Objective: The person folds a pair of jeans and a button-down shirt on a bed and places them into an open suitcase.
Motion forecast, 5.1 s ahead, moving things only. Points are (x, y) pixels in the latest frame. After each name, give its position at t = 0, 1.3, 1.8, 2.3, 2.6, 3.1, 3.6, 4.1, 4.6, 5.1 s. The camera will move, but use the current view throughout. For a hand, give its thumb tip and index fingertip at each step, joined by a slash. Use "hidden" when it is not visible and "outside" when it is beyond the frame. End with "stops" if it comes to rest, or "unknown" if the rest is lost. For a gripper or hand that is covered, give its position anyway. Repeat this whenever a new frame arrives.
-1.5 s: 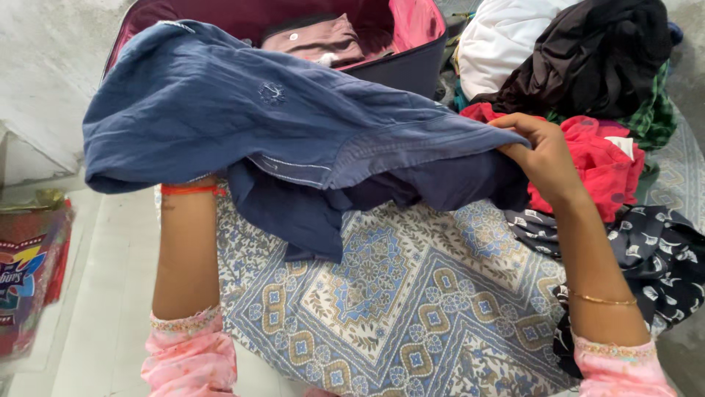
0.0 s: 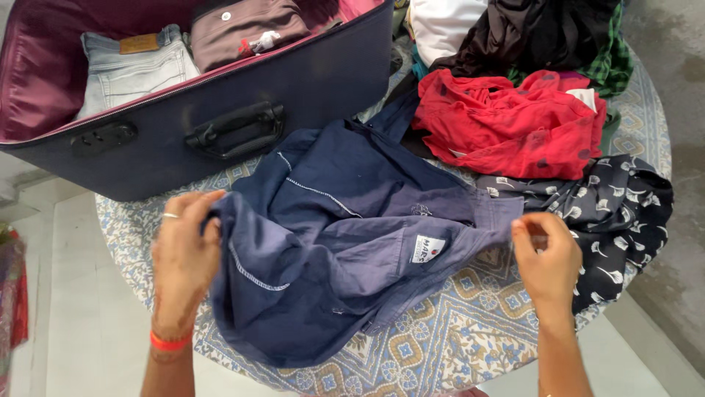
navy blue button-down shirt: (342, 243) (365, 256) (372, 248) (341, 252) (347, 260) (342, 252) (326, 255) (365, 275) (376, 273) (380, 256)
left hand: (206, 223)/(214, 188) (359, 187)/(367, 131) (277, 222)/(273, 219) (258, 204)/(259, 200) (359, 154)/(351, 127) (216, 196)/(205, 197) (295, 309)/(309, 244) (326, 250)/(333, 238) (334, 214)/(323, 199) (275, 163)/(275, 157)
right hand: (510, 223)/(516, 223) (466, 296)/(510, 234) (511, 230)/(479, 192) (472, 167)/(465, 151) (508, 220)/(495, 209) (491, 147)/(483, 134) (397, 298)/(365, 254) (469, 233)/(446, 226) (432, 168)/(430, 146) (453, 119)/(445, 112)

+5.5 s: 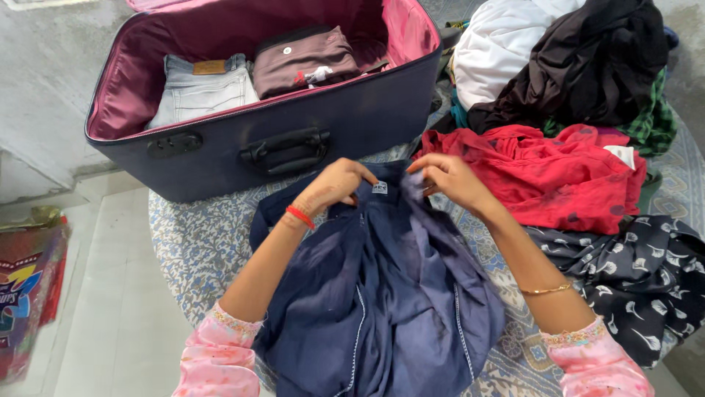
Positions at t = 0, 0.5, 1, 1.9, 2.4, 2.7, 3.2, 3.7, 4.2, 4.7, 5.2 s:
navy blue button-down shirt: (386, 287) (391, 284) (394, 277) (399, 280) (397, 280) (397, 280) (396, 279) (397, 281) (394, 281) (387, 290) (388, 300)
left hand: (356, 184)/(373, 182) (391, 193)/(389, 186) (392, 184)/(390, 191) (392, 186)/(393, 193) (398, 195)/(390, 193) (396, 194)/(387, 194) (395, 194)/(388, 194) (387, 184)/(386, 193) (388, 184)/(386, 192) (385, 194)/(384, 178) (380, 233)/(376, 228)
right hand: (425, 173)/(413, 170) (404, 187)/(404, 180) (404, 186)/(401, 180) (400, 192)/(400, 182) (400, 192)/(401, 182) (402, 193)/(400, 180) (400, 193)/(399, 181) (394, 195)/(395, 175) (394, 194)/(394, 176) (424, 199)/(423, 185) (411, 222)/(417, 219)

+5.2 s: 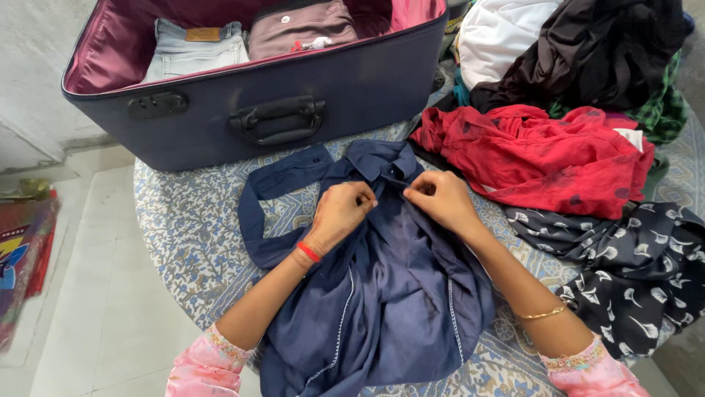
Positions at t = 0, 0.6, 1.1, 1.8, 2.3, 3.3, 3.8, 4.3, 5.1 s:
navy blue button-down shirt: (380, 270) (387, 260) (390, 253) (390, 251) (385, 253) (382, 259) (377, 267) (377, 258) (376, 252)
left hand: (374, 202)/(371, 198) (386, 199)/(387, 196) (386, 199)/(386, 196) (386, 197)/(387, 196) (380, 197)/(382, 198) (365, 232)/(365, 223) (381, 252)/(375, 247) (390, 254)/(387, 249) (389, 256)/(387, 249)
right hand: (406, 193)/(413, 190) (395, 200)/(397, 196) (406, 197)/(396, 202) (395, 206)/(395, 202) (389, 205)/(389, 196) (419, 234)/(422, 231) (405, 250)/(408, 252) (401, 261)/(401, 255) (396, 260)/(399, 251)

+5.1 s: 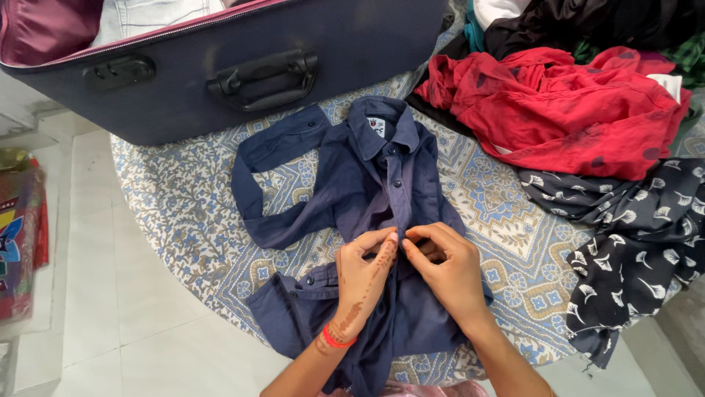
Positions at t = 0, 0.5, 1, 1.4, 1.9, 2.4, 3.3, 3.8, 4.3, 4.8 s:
navy blue button-down shirt: (383, 234) (382, 234) (382, 235) (381, 229) (382, 246) (381, 252) (384, 245) (385, 245) (386, 242) (383, 249)
left hand: (397, 238)/(394, 229) (394, 236)/(394, 226) (390, 237)/(372, 225) (394, 219)/(373, 210) (360, 272)/(361, 262) (372, 286)/(369, 278) (410, 285)/(410, 270) (408, 281)/(409, 271) (400, 279)/(391, 260) (344, 233)/(333, 213)
right hand: (406, 243)/(408, 233) (404, 249)/(405, 232) (402, 253)/(400, 234) (413, 236)/(420, 218) (442, 275)/(446, 261) (447, 302)/(445, 293) (430, 288)/(425, 271) (414, 289)/(418, 268) (413, 288)/(414, 273) (468, 230)/(476, 216)

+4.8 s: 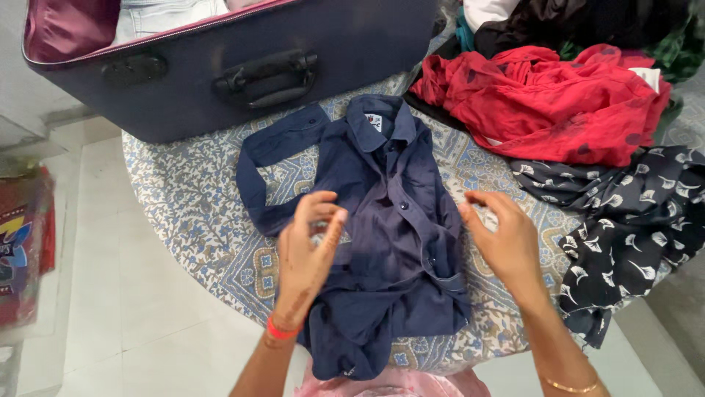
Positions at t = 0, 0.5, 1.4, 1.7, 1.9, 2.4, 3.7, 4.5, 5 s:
navy blue button-down shirt: (380, 232) (382, 234) (368, 203) (403, 175) (399, 147) (387, 172) (391, 180) (401, 184) (403, 205)
left hand: (343, 217)/(333, 198) (337, 162)/(325, 150) (206, 107)/(200, 94) (241, 72)/(226, 53) (275, 49)/(263, 16) (328, 254)/(303, 210) (342, 258)/(304, 193) (312, 254)/(263, 187) (375, 313)/(385, 286)
right hand: (462, 213)/(469, 200) (425, 190)/(410, 172) (572, 125)/(560, 114) (674, 14)/(671, 5) (584, 13)/outside (474, 210)/(469, 187) (520, 216)/(502, 203) (535, 222)/(534, 193) (456, 283)/(457, 268)

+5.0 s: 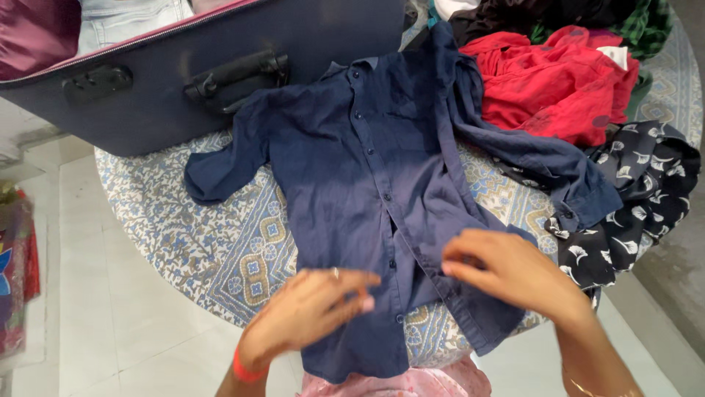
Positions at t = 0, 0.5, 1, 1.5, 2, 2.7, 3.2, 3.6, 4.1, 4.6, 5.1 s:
left hand: (365, 311)/(374, 283) (399, 268)/(391, 258) (406, 261)/(400, 259) (403, 255)/(401, 255) (402, 257)/(401, 254) (398, 251)/(397, 252) (396, 250)/(393, 246) (406, 310)/(403, 296) (416, 313)/(407, 308) stops
right hand: (443, 274)/(445, 259) (429, 266)/(432, 258) (426, 261)/(418, 256) (421, 258)/(418, 251) (416, 260)/(411, 255) (405, 265)/(408, 256) (405, 258)/(408, 249) (419, 313)/(425, 293) (434, 311)/(434, 304) (430, 314)/(430, 304) (423, 316)/(423, 305)

